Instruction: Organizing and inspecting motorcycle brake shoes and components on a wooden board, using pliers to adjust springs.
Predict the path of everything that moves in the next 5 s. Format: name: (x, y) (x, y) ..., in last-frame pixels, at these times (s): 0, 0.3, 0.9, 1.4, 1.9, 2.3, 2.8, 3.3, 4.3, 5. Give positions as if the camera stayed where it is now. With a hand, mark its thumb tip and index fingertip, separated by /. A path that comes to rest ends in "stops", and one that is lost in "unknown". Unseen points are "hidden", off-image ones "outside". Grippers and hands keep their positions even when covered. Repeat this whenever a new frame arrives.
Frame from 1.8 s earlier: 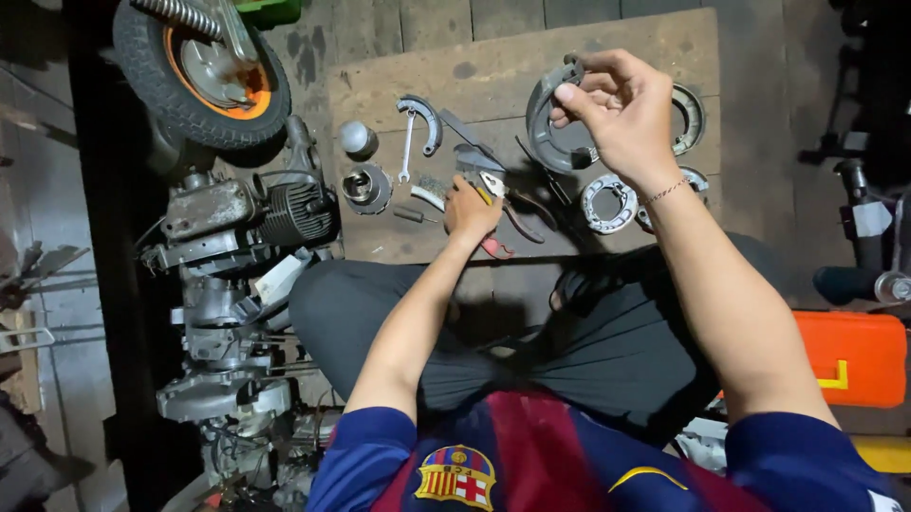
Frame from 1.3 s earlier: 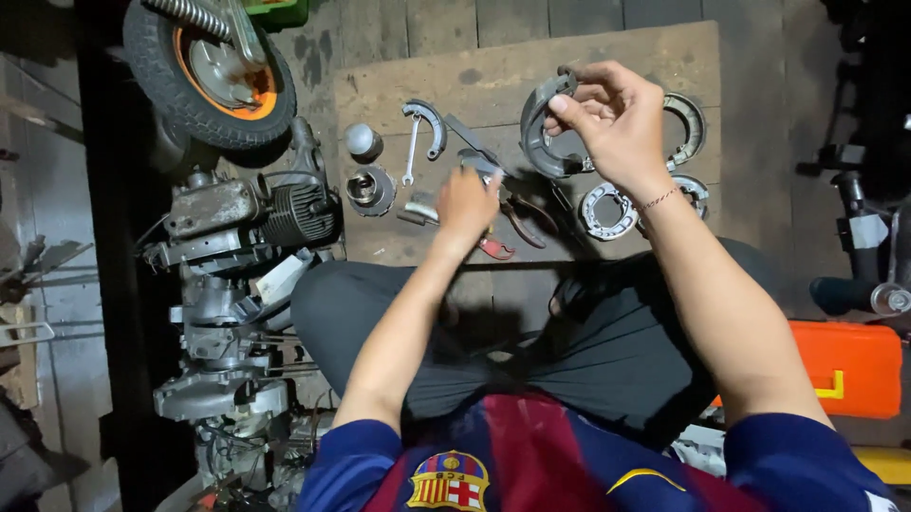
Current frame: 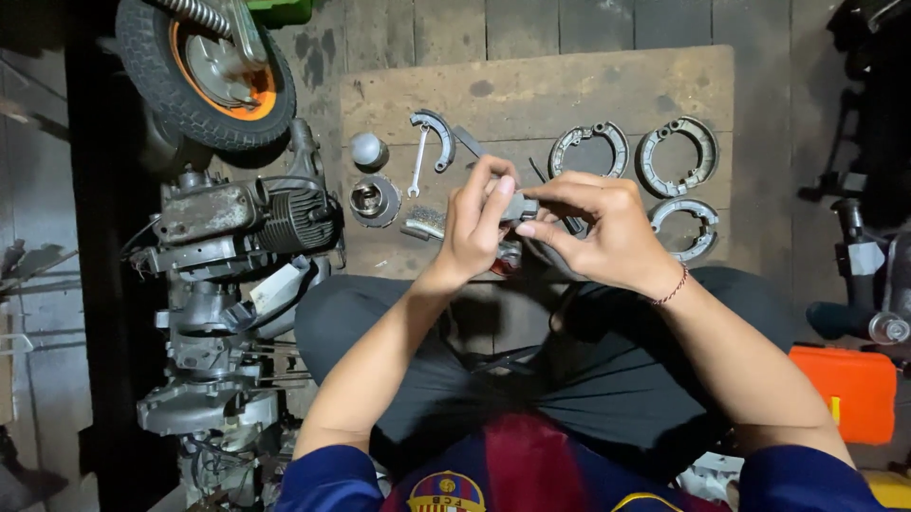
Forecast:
grey curved brake shoe: (524, 222) (520, 223) (516, 228) (515, 229) (512, 225) (506, 225) (510, 227) (510, 231) (514, 227) (505, 220)
left hand: (500, 178)/(518, 183) (502, 182)/(539, 204) (497, 198)/(520, 215) (499, 206)/(513, 221) (488, 188)/(514, 207) (477, 184)/(507, 208) (482, 191)/(512, 208) (480, 198)/(505, 222) (487, 192)/(504, 225) (482, 182)/(483, 223)
right hand: (526, 226)/(527, 194) (517, 229)/(517, 198) (516, 231)/(513, 209) (515, 236)/(514, 215) (516, 229)/(520, 204) (517, 233)/(512, 200) (521, 226)/(525, 198) (512, 222)/(516, 202) stops

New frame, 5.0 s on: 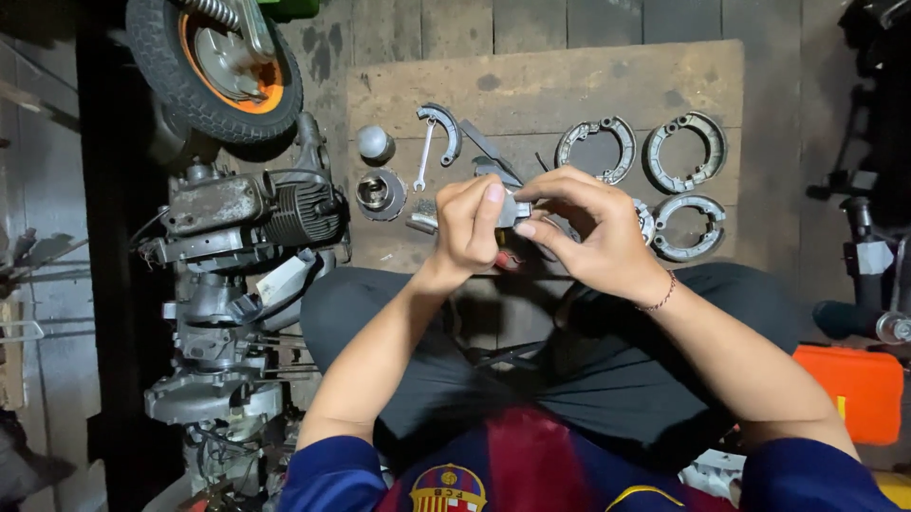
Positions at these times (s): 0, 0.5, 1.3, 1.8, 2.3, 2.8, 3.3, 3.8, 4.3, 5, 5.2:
grey curved brake shoe: (512, 218) (512, 223) (508, 233) (511, 235) (498, 239) (495, 246) (488, 224) (477, 216) (453, 206) stops
left hand: (490, 180)/(490, 221) (503, 196)/(495, 227) (507, 175)/(517, 227) (539, 185)/(525, 215) (483, 160)/(489, 210) (463, 172)/(476, 217) (484, 151)/(489, 194) (472, 140)/(491, 142) (435, 132)/(460, 130) (437, 120)/(444, 158) (439, 121)/(449, 158)
right hand: (521, 223)/(519, 199) (510, 229)/(517, 205) (516, 222)/(526, 196) (516, 214)/(528, 194) (569, 171)/(566, 146) (580, 160)/(578, 131) (556, 178)/(556, 139) (564, 162)/(564, 154) (584, 193)/(579, 183) (481, 288)/(473, 292) (473, 293)/(471, 307)

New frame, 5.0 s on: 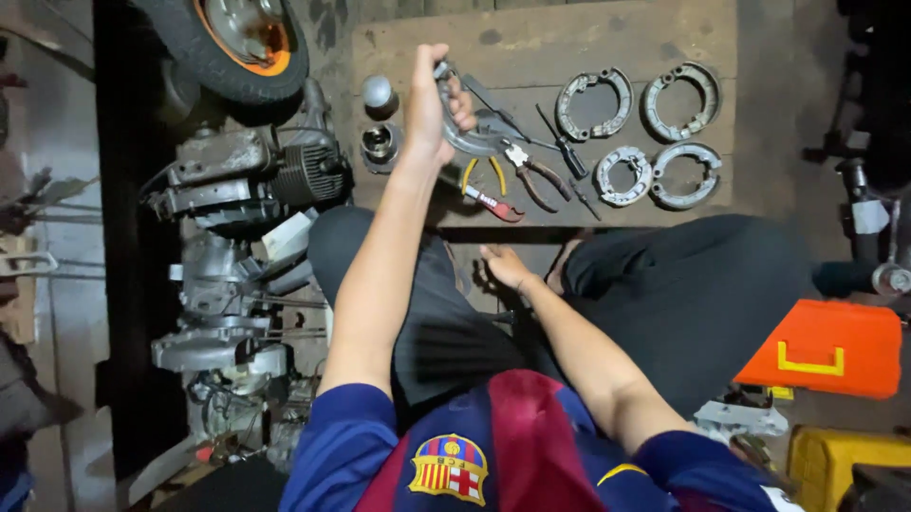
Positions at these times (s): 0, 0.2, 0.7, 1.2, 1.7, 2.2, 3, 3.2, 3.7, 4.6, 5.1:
grey curved brake shoe: (454, 131) (457, 129) (445, 129) (437, 133) (452, 157) (502, 207) (514, 176) stops
brown-handled combination pliers: (532, 171) (532, 171) (532, 171) (532, 171) (519, 157) (656, 101) (662, 112) (657, 113) (644, 122) (641, 113) (643, 105)
left hand: (438, 47)/(446, 87) (440, 45)/(450, 85) (428, 44)/(439, 96) (428, 52)/(434, 99) (459, 78)/(458, 121) (536, 151)/(515, 162) (549, 146)/(522, 146) (547, 159)/(519, 149) (540, 161)/(523, 145) (541, 160)/(532, 150) (531, 158)/(530, 148)
right hand: (484, 248)/(476, 255) (477, 257)/(475, 271) (473, 281)/(481, 283) (508, 220)/(516, 228) (515, 193)/(540, 175) (616, 142)/(621, 146) (619, 151)/(618, 157) (618, 150)/(618, 156) (613, 153)/(614, 159) (606, 153)/(607, 157) (602, 147)/(604, 152)

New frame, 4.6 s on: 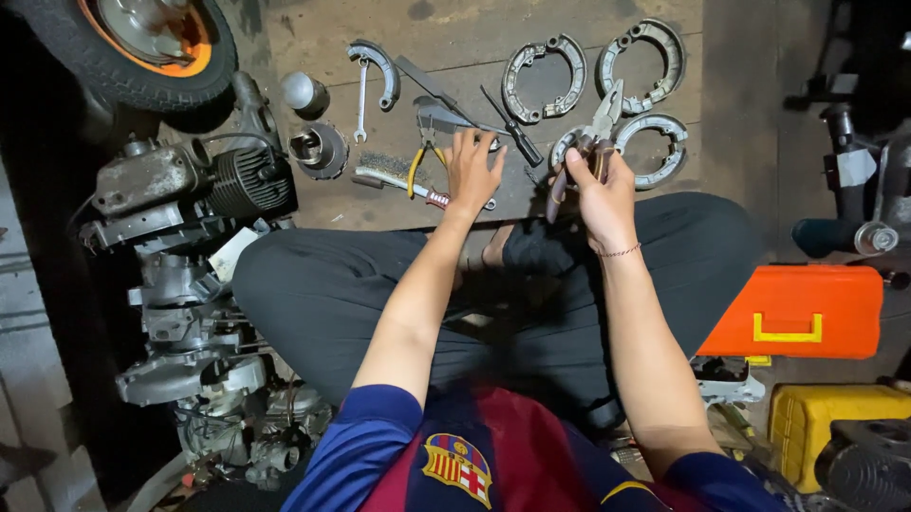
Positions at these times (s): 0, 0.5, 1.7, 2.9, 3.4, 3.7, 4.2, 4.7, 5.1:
grey curved brake shoe: (478, 176) (476, 177) (480, 179) (489, 189) (494, 191) (493, 191) (498, 194) (505, 190) hidden
brown-handled combination pliers: (595, 142) (593, 141) (540, 159) (463, 159) (466, 155) (453, 147) (445, 148) (439, 145) (431, 144)
right hand: (571, 152)/(573, 155) (564, 150)/(568, 153) (542, 186)/(553, 180) (542, 159)/(553, 161) (541, 152)/(549, 152) (529, 145)/(537, 145) (525, 138)/(535, 145) stops

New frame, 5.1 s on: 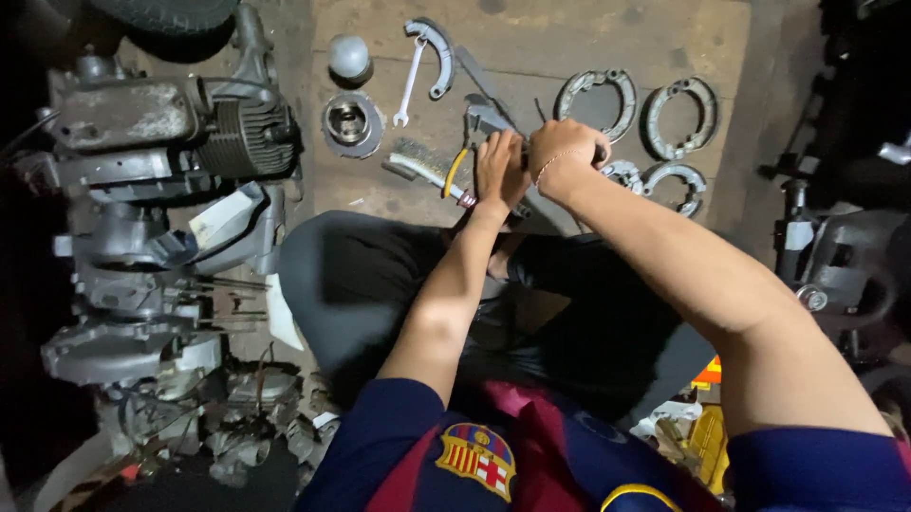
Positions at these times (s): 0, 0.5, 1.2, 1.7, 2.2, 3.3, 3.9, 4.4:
grey curved brake shoe: hidden hidden hidden hidden (517, 194) (540, 186) (525, 191) (524, 192)
brown-handled combination pliers: (527, 148) (532, 153) hidden hidden (600, 157) (597, 139) (550, 159) (543, 155)
left hand: (525, 150)/(520, 146) (536, 159)/(521, 143) (530, 146)/(518, 151) (528, 144)/(519, 146) (532, 152)/(524, 143) (520, 152)/(517, 145) (524, 167)/(511, 148) (521, 175)/(512, 149)
right hand: (558, 151)/(563, 159) (562, 156)/(569, 159) (557, 152)/(561, 161) (558, 152)/(565, 162) (616, 179)/(626, 174) (603, 160)/(613, 150) (553, 166)/(583, 152) (556, 169)/(579, 146)

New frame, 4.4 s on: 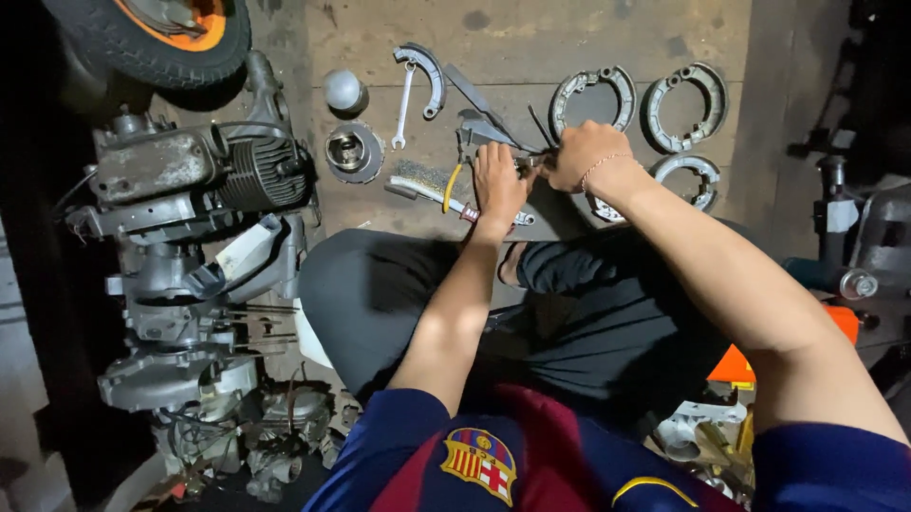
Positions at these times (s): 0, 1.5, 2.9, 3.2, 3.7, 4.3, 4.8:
brown-handled combination pliers: (542, 162) hidden (620, 106) (631, 92) (694, 77) (644, 108) (637, 131)
small metal clip: hidden hidden hidden (548, 110) outside outside (637, 1)
left hand: (526, 183)/(513, 159) (524, 169)/(508, 160) (524, 175)/(520, 162) (553, 124)/(538, 114) (588, 14)/outside (590, 5)/outside outside
right hand: (555, 175)/(578, 151) (539, 160)/(549, 159) (618, 110)/(627, 134) (620, 104)/(624, 121) (692, 98)/(661, 107) (633, 156)/(622, 141) (626, 173)/(634, 193)

